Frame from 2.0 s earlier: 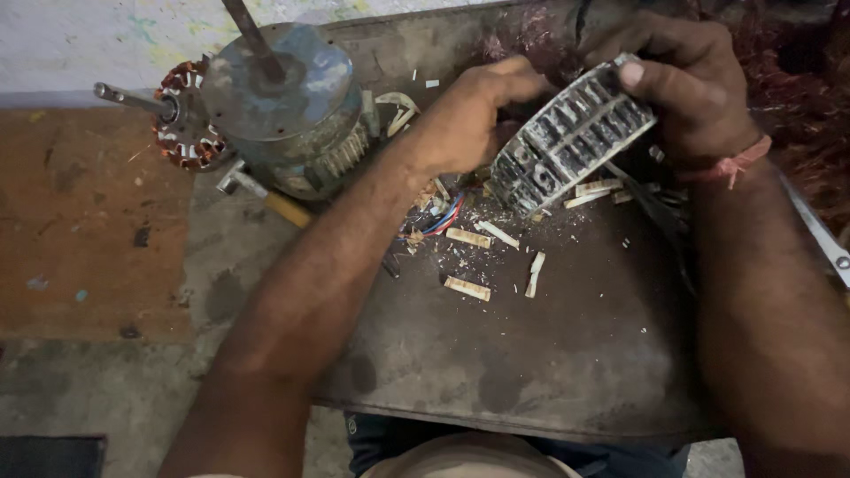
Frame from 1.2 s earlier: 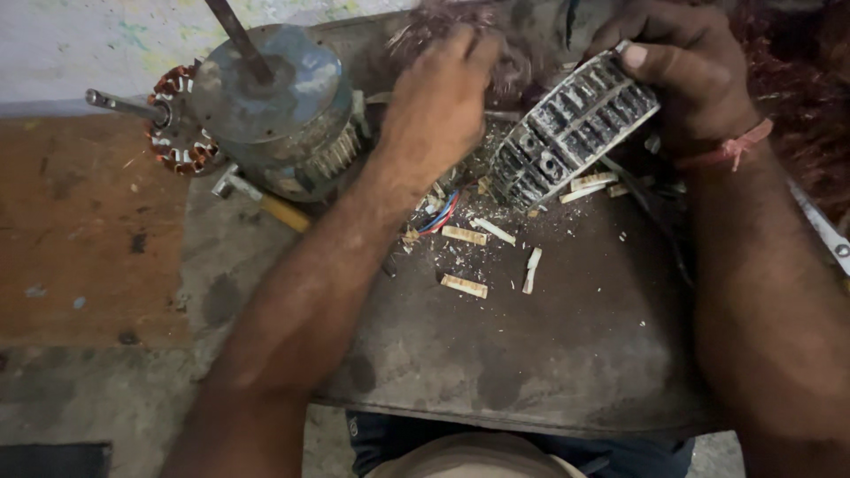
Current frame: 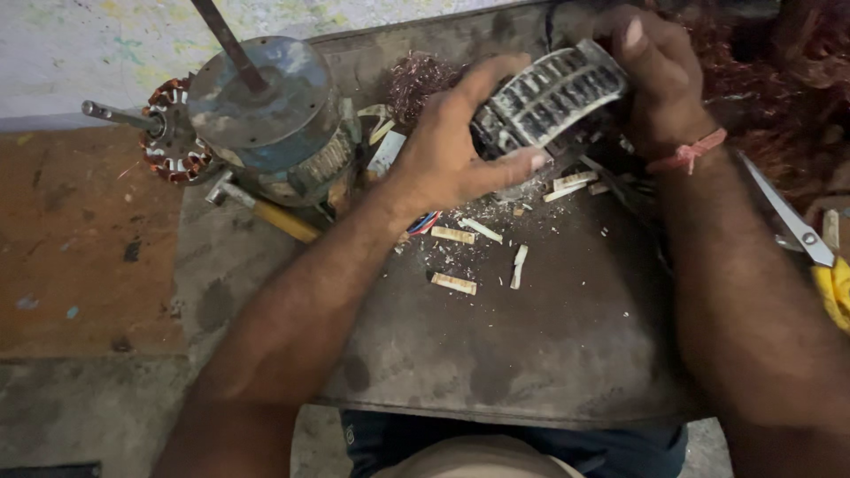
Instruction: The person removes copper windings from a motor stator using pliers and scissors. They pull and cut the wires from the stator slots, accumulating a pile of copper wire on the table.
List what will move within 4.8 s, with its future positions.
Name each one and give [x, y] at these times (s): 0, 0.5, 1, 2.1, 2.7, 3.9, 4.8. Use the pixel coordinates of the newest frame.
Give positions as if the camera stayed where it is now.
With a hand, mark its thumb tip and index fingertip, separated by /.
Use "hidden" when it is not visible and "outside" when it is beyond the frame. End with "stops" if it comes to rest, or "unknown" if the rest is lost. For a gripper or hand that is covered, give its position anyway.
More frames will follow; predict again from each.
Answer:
round metal motor stator: [550, 109] [532, 101] [533, 103] [472, 139] [482, 175] [484, 169] [486, 121]
tangled bundle of copper wire: [425, 82] [425, 82] [425, 82] [425, 82] [425, 82] [719, 11] [713, 13]
left hand: [534, 166]/[520, 69] [512, 119]/[500, 46] [502, 143]/[495, 41] [473, 80]/[460, 57] [457, 202]/[478, 125] [473, 189]/[494, 119] [489, 82]/[442, 39]
right hand: [626, 31]/[588, 61] [576, 64]/[570, 17] [565, 140]/[577, 49] [524, 153]/[510, 110] [505, 114]/[500, 21] [763, 48]/outside [656, 81]/[699, 26]

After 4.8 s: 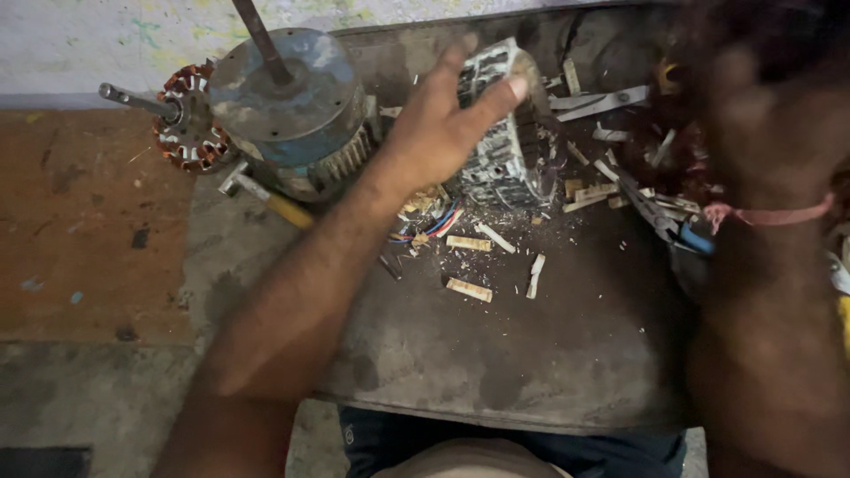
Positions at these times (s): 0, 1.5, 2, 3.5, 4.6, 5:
round metal motor stator: [506, 126] [537, 112] [523, 101] [504, 94] [520, 91] [515, 95]
tangled bundle of copper wire: [757, 33] [770, 48] stops
left hand: [515, 88]/[464, 41] [521, 107]/[494, 60] [485, 62]/[504, 77] [454, 34]/[471, 43] [476, 49]/[481, 53] [466, 43]/[473, 53]
right hand: [681, 96]/[728, 43] [582, 119]/[585, 37] [516, 200]/[513, 165] [524, 178]/[528, 142] [487, 160]/[493, 144] [495, 204]/[496, 189]

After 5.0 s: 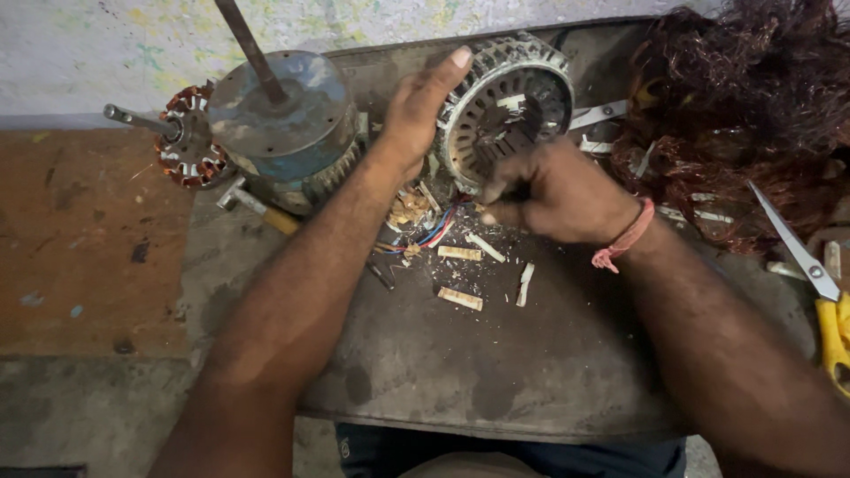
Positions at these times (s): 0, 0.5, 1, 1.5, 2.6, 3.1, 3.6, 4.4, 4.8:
round metal motor stator: [506, 114] [503, 115] [509, 114] [518, 109] [521, 120] [517, 113] [518, 115] [523, 113] [528, 118]
blue-handled long-nose pliers: [655, 241] [655, 241] [655, 241] hidden [655, 255] [555, 215] [538, 201] [543, 212] [552, 207]
left hand: [459, 66]/[467, 74] [455, 65]/[466, 69] [460, 67]/[483, 78] [511, 155]/[472, 54] [506, 108]/[484, 44] [507, 100]/[471, 38] [506, 96]/[470, 40] [510, 100]/[474, 41] [513, 106]/[491, 46]
right hand: [487, 219]/[489, 204] [496, 231]/[501, 218] [553, 145]/[605, 49] [527, 191]/[566, 40] [670, 277]/[701, 259] [613, 234]/[627, 190] [624, 205]/[628, 173] [618, 198]/[618, 150] [626, 215]/[612, 159]

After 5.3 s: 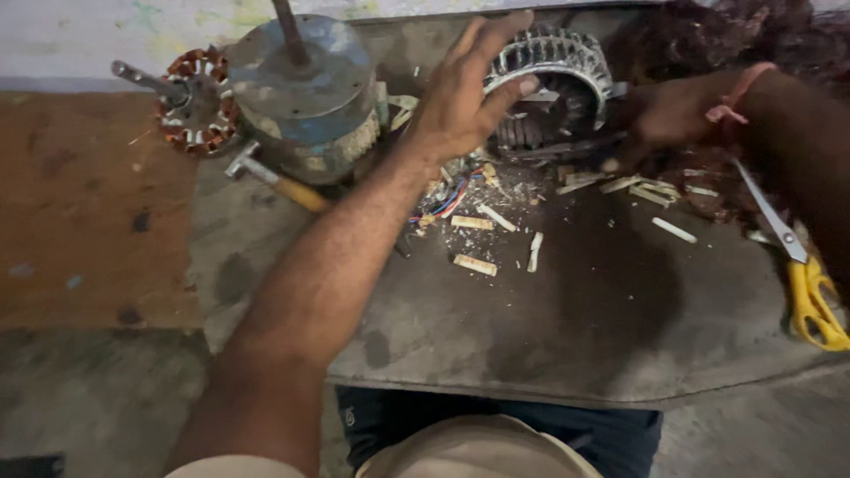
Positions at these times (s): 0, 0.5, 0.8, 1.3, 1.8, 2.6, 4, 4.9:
blue-handled long-nose pliers: [588, 149] [595, 168] [583, 166] [591, 161] [589, 148] [590, 152] [706, 96] [582, 187]
left hand: [536, 84]/[522, 19] [542, 95]/[529, 25] [523, 65]/[506, 11] [528, 66]/[500, 12] [529, 69]/[495, 10] [526, 62]/[476, 14] [527, 68]/[496, 8] [527, 67]/outside
right hand: [605, 179]/[601, 143] [615, 192]/[609, 170] [619, 215]/[619, 138] [630, 189]/[634, 143] [633, 188]/[649, 157] [621, 160]/[639, 132] [674, 153]/[683, 153] [610, 232]/[597, 185]

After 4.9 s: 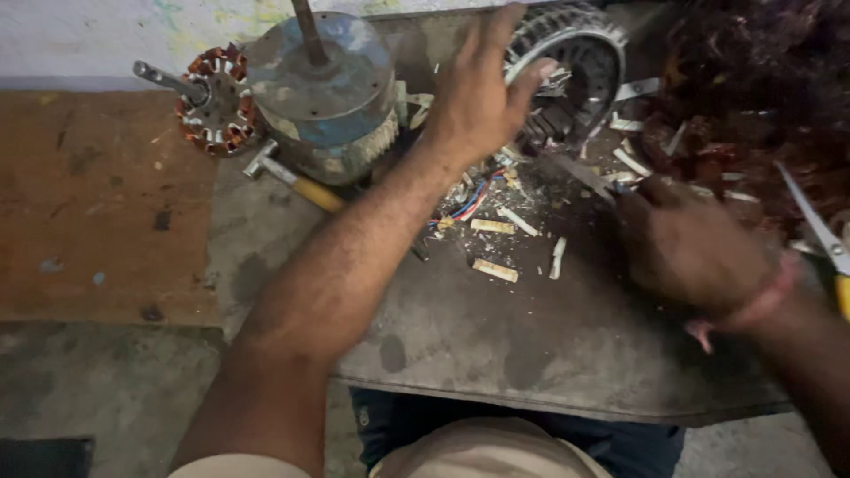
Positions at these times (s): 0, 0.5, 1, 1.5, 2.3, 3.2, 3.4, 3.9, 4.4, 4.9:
round metal motor stator: [563, 77] [564, 76] [577, 87] [570, 85] [558, 100] [559, 83] [541, 82] [548, 72] stops
blue-handled long-nose pliers: [604, 189] [622, 164] [672, 140] [653, 142] [654, 149] [709, 124] [654, 148] [618, 150] [606, 142] [609, 135]
left hand: [550, 60]/outside [546, 68]/outside [569, 86]/[541, 26] [571, 113]/[540, 8] [564, 117]/[544, 2] [558, 74]/[518, 10] [534, 46]/outside stops
right hand: [634, 236]/[621, 187] [645, 223]/[647, 195] [645, 179]/[662, 181] [633, 185]/[660, 188] [634, 186]/[652, 182] [676, 165]/[675, 173] [639, 182]/[669, 176] [645, 201]/[647, 170] [646, 176]/[649, 139] [634, 156]/[640, 109]

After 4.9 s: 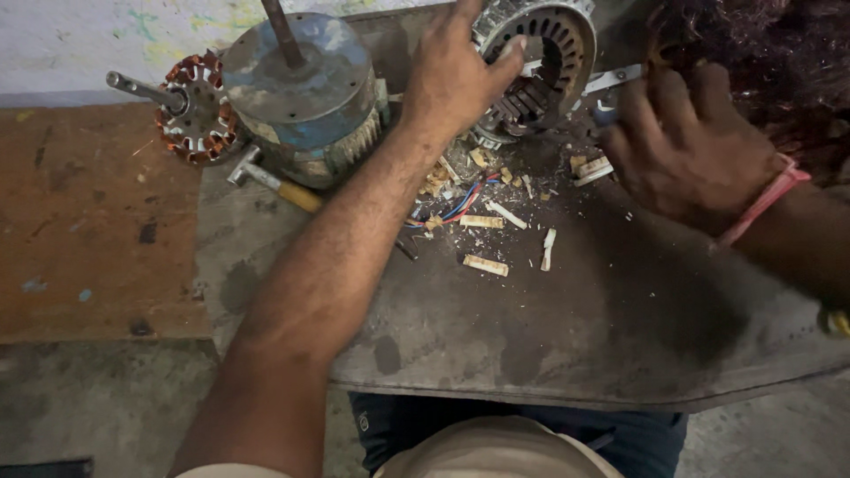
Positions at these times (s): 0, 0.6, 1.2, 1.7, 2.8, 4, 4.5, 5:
round metal motor stator: [534, 69] [537, 70] [540, 72] [535, 76] [550, 69] [544, 80] [549, 88] [547, 87]
blue-handled long-nose pliers: [595, 126] [585, 126] [594, 121] [576, 153] [588, 152] [568, 168] [555, 163] [561, 155]
left hand: [519, 47]/outside [525, 35]/outside [523, 48]/outside [520, 52]/outside [545, 92]/[517, 1] [502, 65]/[520, 62] [516, 86]/[501, 50] [517, 83]/[496, 44]
right hand: [621, 147]/[624, 99] [636, 143]/[614, 92] [614, 145]/[618, 122] [612, 210]/[613, 126] [611, 181]/[617, 149] [604, 140]/[564, 183] [581, 110]/[550, 145] [577, 99]/[555, 114]

